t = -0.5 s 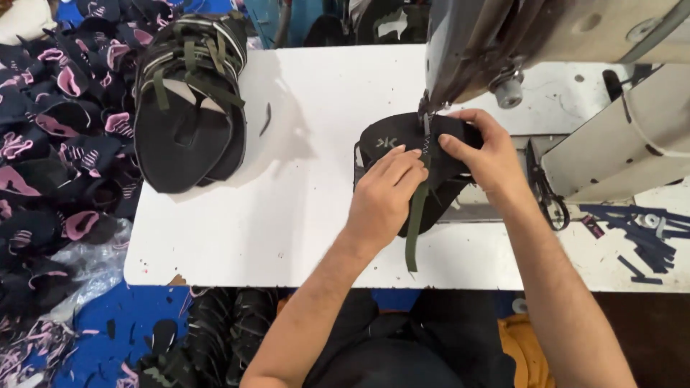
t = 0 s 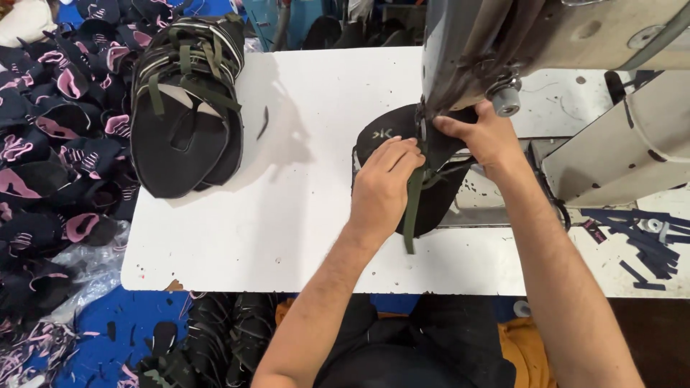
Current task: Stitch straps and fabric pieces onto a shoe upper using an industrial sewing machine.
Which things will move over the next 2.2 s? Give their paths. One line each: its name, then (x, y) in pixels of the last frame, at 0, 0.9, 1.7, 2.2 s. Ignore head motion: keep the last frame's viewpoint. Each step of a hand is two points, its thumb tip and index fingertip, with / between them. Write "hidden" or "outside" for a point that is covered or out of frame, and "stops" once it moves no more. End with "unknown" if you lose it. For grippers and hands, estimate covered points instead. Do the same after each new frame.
black shoe upper with green strap: (418, 167) (421, 167) (423, 166) (412, 181)
left hand: (411, 161)/(419, 159) (418, 161)/(425, 154) (415, 150)/(424, 143) (418, 126)/(402, 111)
right hand: (439, 122)/(462, 110) (440, 137)/(448, 106) (629, 146)/(632, 124) (664, 172)/(645, 147)

